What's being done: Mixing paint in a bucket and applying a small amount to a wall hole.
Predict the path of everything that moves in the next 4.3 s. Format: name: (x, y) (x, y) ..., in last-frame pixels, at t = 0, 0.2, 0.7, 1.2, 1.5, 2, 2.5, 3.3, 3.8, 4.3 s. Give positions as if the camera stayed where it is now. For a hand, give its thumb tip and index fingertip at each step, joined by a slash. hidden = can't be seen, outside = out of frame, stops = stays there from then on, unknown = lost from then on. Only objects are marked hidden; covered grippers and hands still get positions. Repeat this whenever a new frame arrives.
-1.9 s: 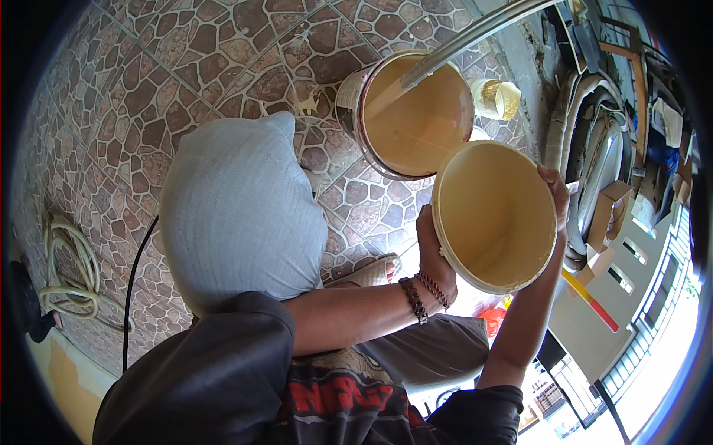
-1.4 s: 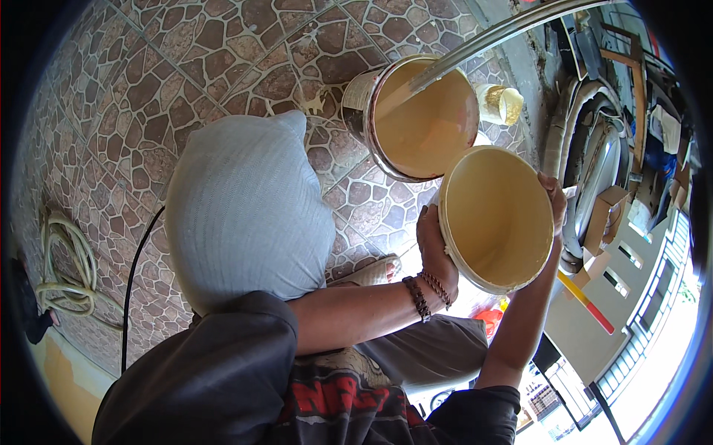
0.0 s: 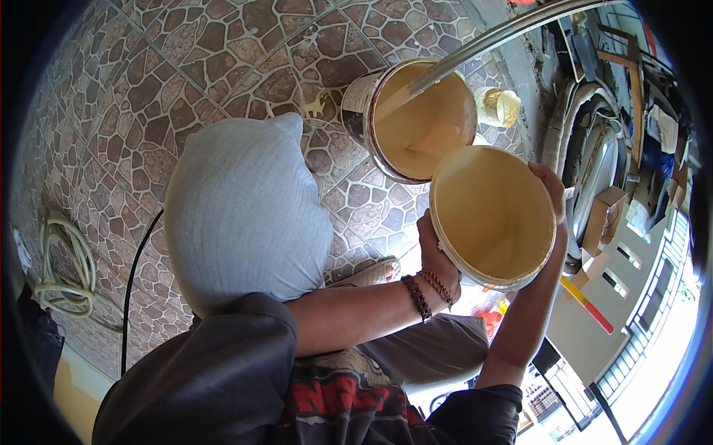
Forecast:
black paint can: (491, 218) (491, 217) (488, 221) (475, 226) (471, 226) (461, 227) (440, 239) (444, 247) (434, 244) (434, 244)
left hand: (430, 212)/(458, 217) (431, 210)/(457, 212) (432, 208)/(454, 204) (423, 217)/(444, 213) (416, 216)/(438, 212) (411, 211)/(428, 207) (402, 210)/(403, 200) (399, 219)/(403, 206) (395, 211)/(399, 198) (397, 217)/(399, 201)
right hand: (526, 176)/(521, 165) (528, 174)/(520, 165) (541, 178)/(522, 179) (518, 185)/(501, 187) (517, 188)/(495, 186) (523, 206)/(485, 188) (485, 230)/(467, 220) (491, 203)/(458, 204) (468, 187)/(435, 206) (516, 198)/(483, 208)

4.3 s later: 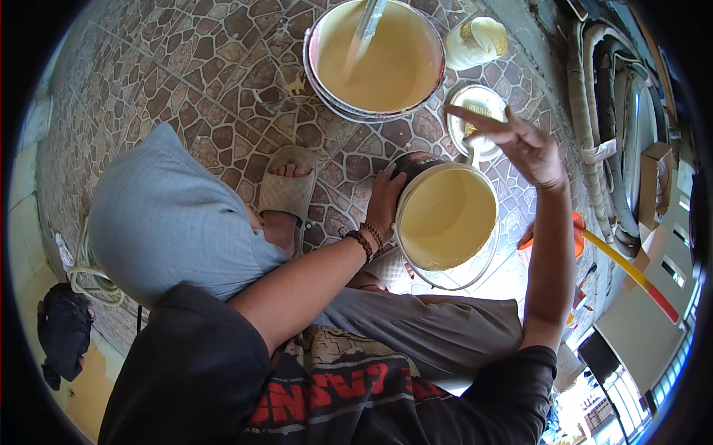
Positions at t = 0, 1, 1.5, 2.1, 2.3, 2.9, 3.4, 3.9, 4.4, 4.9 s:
paintbrush with red-tipped handle: (475, 120) (475, 120) (475, 120) (475, 120) (475, 120) (475, 120) (475, 120) (473, 126) (472, 130) (510, 145)
left hand: (406, 191)/(407, 173) (393, 143)/(373, 125) (394, 141)/(370, 115) (399, 155)/(390, 144) (398, 154)/(390, 145) (394, 151)/(388, 143) (388, 150)/(383, 142) (387, 152)/(375, 143) stops
right hand: (512, 116)/(472, 136) (437, 125)/(417, 77) (454, 114)/(421, 71) (521, 176)/(493, 167) (511, 180)/(482, 175) (483, 167)/(463, 156) (482, 133)/(451, 121) (442, 134)/(437, 95) (466, 145)/(488, 130) (517, 152)/(527, 138)

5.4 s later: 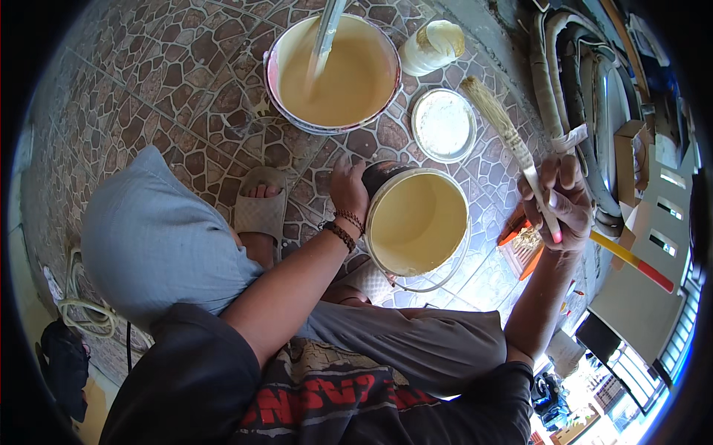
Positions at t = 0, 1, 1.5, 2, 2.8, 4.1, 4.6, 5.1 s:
paintbrush with red-tipped handle: (519, 152) (468, 173) (445, 166) (416, 173) (415, 168) (416, 175) (460, 167) (493, 173)
left hand: (360, 161)/(349, 154) (361, 161)/(352, 157) (362, 163)/(352, 155) (357, 157)/(347, 149) (351, 141)/(363, 138) (363, 136)/(374, 132) (363, 137)/(375, 134) (369, 137)/(381, 134)
right hand: (551, 198)/(560, 181) (482, 157)/(496, 166) (457, 145)/(473, 151) (424, 148)/(443, 146) (460, 122)/(457, 136) (438, 154)/(449, 154) (472, 143)/(482, 150) (512, 155)/(518, 166)

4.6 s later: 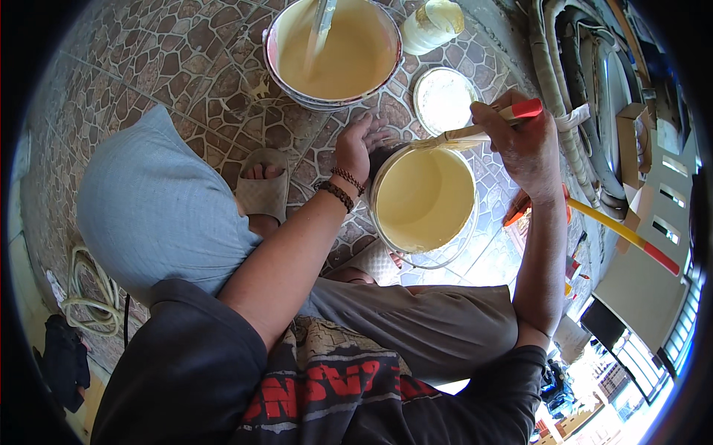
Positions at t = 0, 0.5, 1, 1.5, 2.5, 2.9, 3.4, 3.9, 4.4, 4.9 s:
black paint can: (420, 197) (420, 197) (420, 197) (420, 197) (420, 197) (420, 189) (462, 195) (475, 196) (485, 193) (485, 193)
paintbrush with red-tipped handle: (466, 135) (500, 141) (434, 137) (420, 187) (458, 116) stops
left hand: (365, 113)/(377, 112) (371, 113)/(383, 111) (366, 110)/(378, 107) (352, 106)/(363, 105) (367, 123)/(363, 129) (368, 155)/(388, 167) (417, 171)/(412, 183) (426, 185)/(422, 192) (371, 164)/(368, 131) (376, 165)/(373, 128)
right hand: (477, 111)/(487, 119) (518, 123)/(524, 135) (440, 121)/(461, 128) (428, 184)/(439, 172) (487, 129)/(478, 130) (466, 179)/(450, 172) (497, 162)/(481, 156) (507, 163)/(492, 154) (562, 176)/(556, 166) (565, 157)/(561, 133)

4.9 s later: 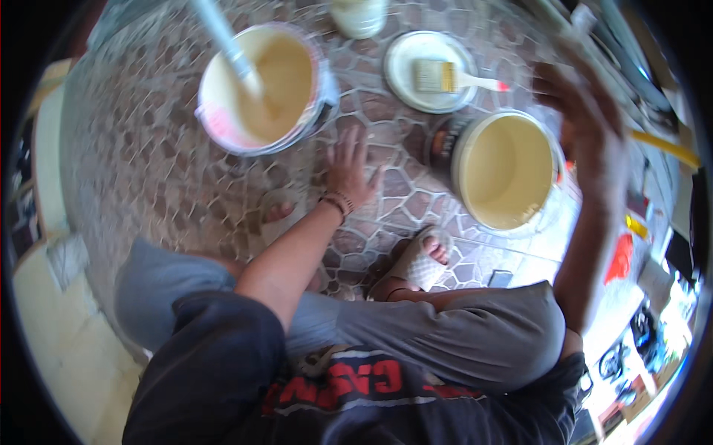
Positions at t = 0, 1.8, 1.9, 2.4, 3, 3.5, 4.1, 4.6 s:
left hand: (383, 167)/(363, 131) (372, 171)/(351, 128) (374, 173)/(354, 126) (375, 174)/(371, 126) (393, 177)/(379, 140) (319, 184)/(256, 131) (187, 65)/(181, 60) outside
right hand: (572, 81)/(553, 48) (527, 66)/(492, 63) (521, 67)/(484, 62) (509, 65)/(479, 46) (501, 32)/(462, 21) (487, 3)/outside (434, 34)/(434, 9) (396, 22)/(419, 12)

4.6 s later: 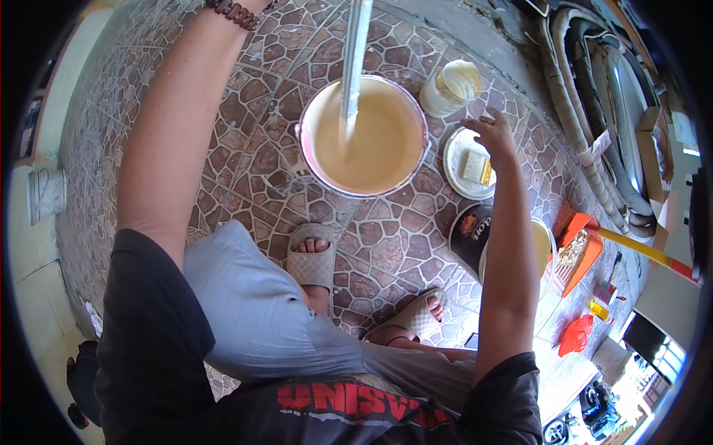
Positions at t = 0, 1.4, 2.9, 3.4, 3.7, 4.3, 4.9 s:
long metal stirring stick: (355, 47) (500, 109) (449, 97) (498, 64) (460, 45) (473, 59) (471, 34)
paint-stained cut plastic bottle: (449, 89) (449, 89) (417, 60) (305, 21) (278, 46) (291, 101) (293, 111)
left hand: outside (431, 70)/(442, 40) (409, 86)/(423, 48) (314, 52)/outside (282, 79)/outside (269, 146)/(275, 60) (269, 149)/(286, 77)
right hand: (469, 119)/(484, 113) (464, 71)/(457, 101) (445, 70)/(441, 76) (429, 88)/(431, 86) (390, 101)/(393, 99) (406, 85)/(406, 84) (423, 79)/(426, 77)

